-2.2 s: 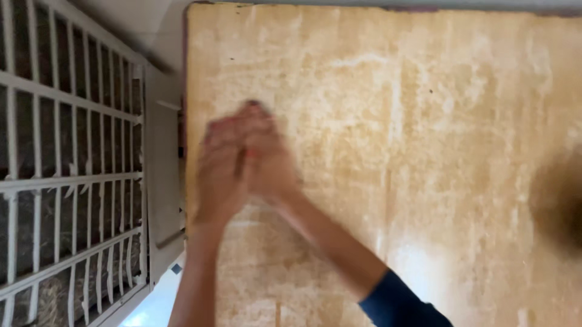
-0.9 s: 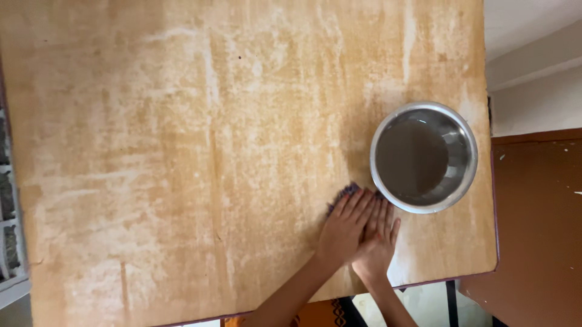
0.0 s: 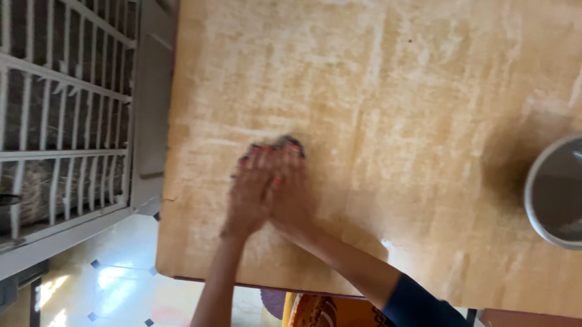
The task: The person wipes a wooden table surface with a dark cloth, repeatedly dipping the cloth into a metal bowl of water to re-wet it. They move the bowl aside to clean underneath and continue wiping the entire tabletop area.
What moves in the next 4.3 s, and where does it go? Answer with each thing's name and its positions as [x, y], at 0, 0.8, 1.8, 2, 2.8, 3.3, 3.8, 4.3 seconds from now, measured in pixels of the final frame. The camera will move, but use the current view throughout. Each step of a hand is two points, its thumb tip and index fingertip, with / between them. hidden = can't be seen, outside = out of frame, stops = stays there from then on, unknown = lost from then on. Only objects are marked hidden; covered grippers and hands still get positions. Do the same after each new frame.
dark purple cloth: [273, 160] [298, 233] [329, 236] [303, 208] [182, 225] [321, 252] [377, 258] [205, 225]
left hand: [278, 182]/[273, 154] [323, 248]/[291, 225] [348, 257]/[321, 231] [323, 229]/[298, 202] [195, 241]/[168, 226] [350, 267]/[315, 248] [389, 282]/[366, 253] [216, 239]/[188, 225]
right hand: [261, 189]/[272, 152] [299, 267]/[297, 224] [328, 264]/[327, 224] [306, 227]/[302, 192] [185, 256]/[164, 220] [330, 279]/[316, 246] [375, 283]/[370, 247] [205, 255]/[188, 220]

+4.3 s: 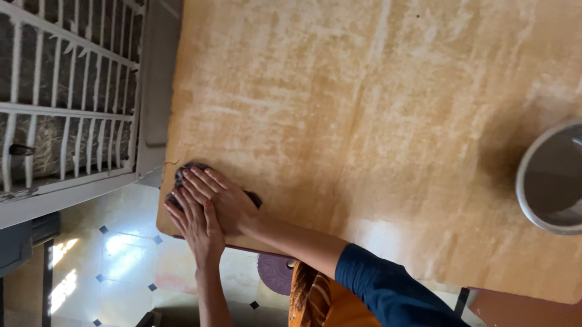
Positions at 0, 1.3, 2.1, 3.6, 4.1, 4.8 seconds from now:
dark purple cloth: [200, 189] [430, 228] [555, 255] [539, 202] [433, 203] [575, 132]
steel bowl: [562, 177] [562, 177] [562, 177] [432, 121] [457, 121] [461, 138]
left hand: [210, 203]/[185, 189] [433, 259]/[431, 243] [527, 242]/[516, 224] [371, 157]/[366, 149] [399, 165]/[391, 155] [535, 209]/[537, 185]
right hand: [199, 217]/[184, 182] [400, 249]/[425, 226] [552, 263]/outside [516, 207]/[550, 189] [413, 208]/[428, 180] [553, 136]/outside

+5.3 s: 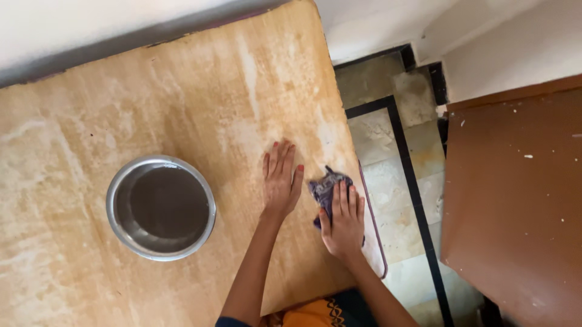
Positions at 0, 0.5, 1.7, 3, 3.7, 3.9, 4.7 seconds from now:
dark purple cloth: [334, 195] [305, 70] [302, 32] [251, 151] [248, 210] [261, 246] [329, 232]
left hand: [299, 167]/[292, 147] [310, 174]/[292, 147] [311, 174]/[287, 143] [281, 179]/[258, 157] [268, 231]/[257, 208] [278, 241]/[270, 218] [297, 253]/[297, 241]
right hand: [321, 206]/[337, 181] [292, 76]/[308, 49] [290, 40]/[307, 11] [257, 171]/[239, 146] [249, 221]/[242, 198] [268, 255]/[265, 242] [315, 248]/[333, 221]

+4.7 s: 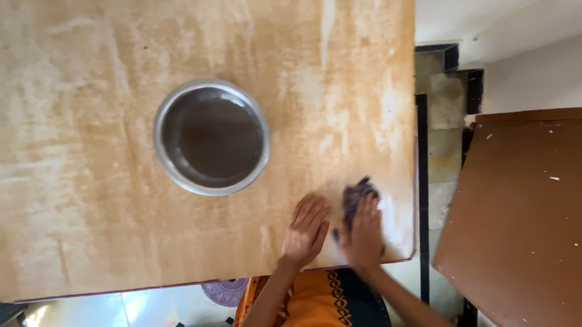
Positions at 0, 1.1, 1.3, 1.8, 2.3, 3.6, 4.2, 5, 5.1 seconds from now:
dark purple cloth: [358, 205] [152, 255] [61, 254] [55, 278] [289, 221] [405, 223] [398, 40] [415, 157] [425, 148]
steel bowl: [212, 137] [212, 137] [212, 137] [212, 137] [212, 137] [212, 137] [212, 137] [220, 143] [224, 139]
left hand: [323, 219]/[326, 207] [75, 288]/[60, 281] [52, 286]/[40, 274] [35, 307]/[32, 289] [252, 248]/[255, 224] [361, 225]/[359, 201] [338, 190]/[330, 169] [231, 175]/[225, 168] [233, 173]/[226, 167]
right hand: [340, 219]/[363, 195] [155, 276]/[135, 251] [65, 277]/[42, 250] [61, 304]/[43, 287] [289, 246]/[289, 213] [391, 227]/[415, 211] [382, 52]/[401, 24] [408, 169]/[420, 147] [426, 159]/[437, 143]

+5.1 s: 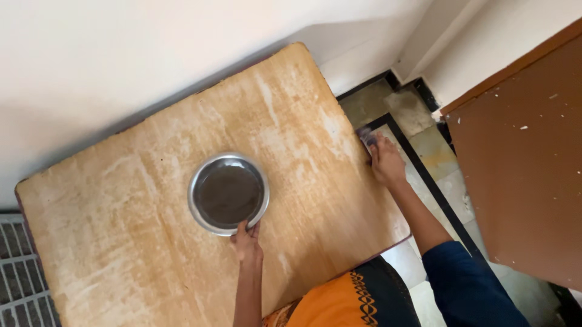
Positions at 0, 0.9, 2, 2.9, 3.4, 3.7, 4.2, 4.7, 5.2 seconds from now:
dark purple cloth: [369, 142] [341, 199] [316, 202] [319, 201] [330, 192] [319, 202] [316, 190] [320, 204] [320, 199]
steel bowl: [228, 193] [323, 201] [327, 215] stops
left hand: [245, 220]/[240, 219] [311, 226]/[310, 219] [281, 196]/[288, 196] [310, 208]/[309, 199] [300, 205]/[303, 194] [298, 210]/[294, 187] [306, 221]/[309, 202] [330, 215]/[323, 190] [329, 202]/[327, 192]
right hand: [373, 148]/[375, 135] [345, 200]/[342, 182] [355, 203]/[347, 188] [333, 201]/[337, 192] [342, 192]/[343, 176] [336, 194]/[333, 184] [326, 212]/[322, 203] [325, 207]/[321, 199] [329, 217]/[325, 200]

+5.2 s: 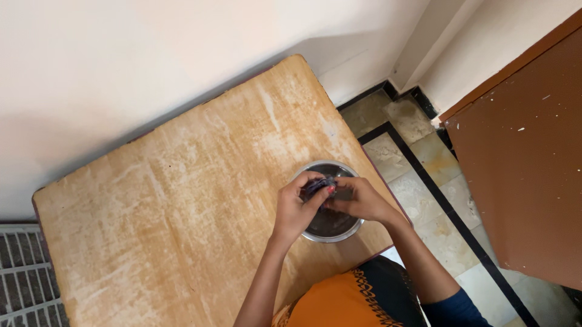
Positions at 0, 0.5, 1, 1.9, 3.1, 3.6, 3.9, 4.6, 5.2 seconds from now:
dark purple cloth: [319, 188] [322, 183] [320, 177] [327, 209] [320, 205] [322, 202] [326, 195] [337, 194] [341, 193]
left hand: [327, 188]/[324, 180] [306, 177]/[300, 174] [300, 185]/[288, 181] [321, 212]/[322, 203] [316, 215]/[313, 198] [323, 223]/[306, 191] [330, 208]/[323, 186] [324, 203]/[326, 192] [327, 203]/[326, 193]
right hand: [329, 205]/[324, 190] [346, 190]/[343, 181] [354, 176]/[347, 171] [339, 207]/[332, 205] [318, 208]/[321, 196] [326, 203]/[323, 199] [327, 193]/[318, 181] [324, 203]/[334, 183] [346, 193]/[342, 181]

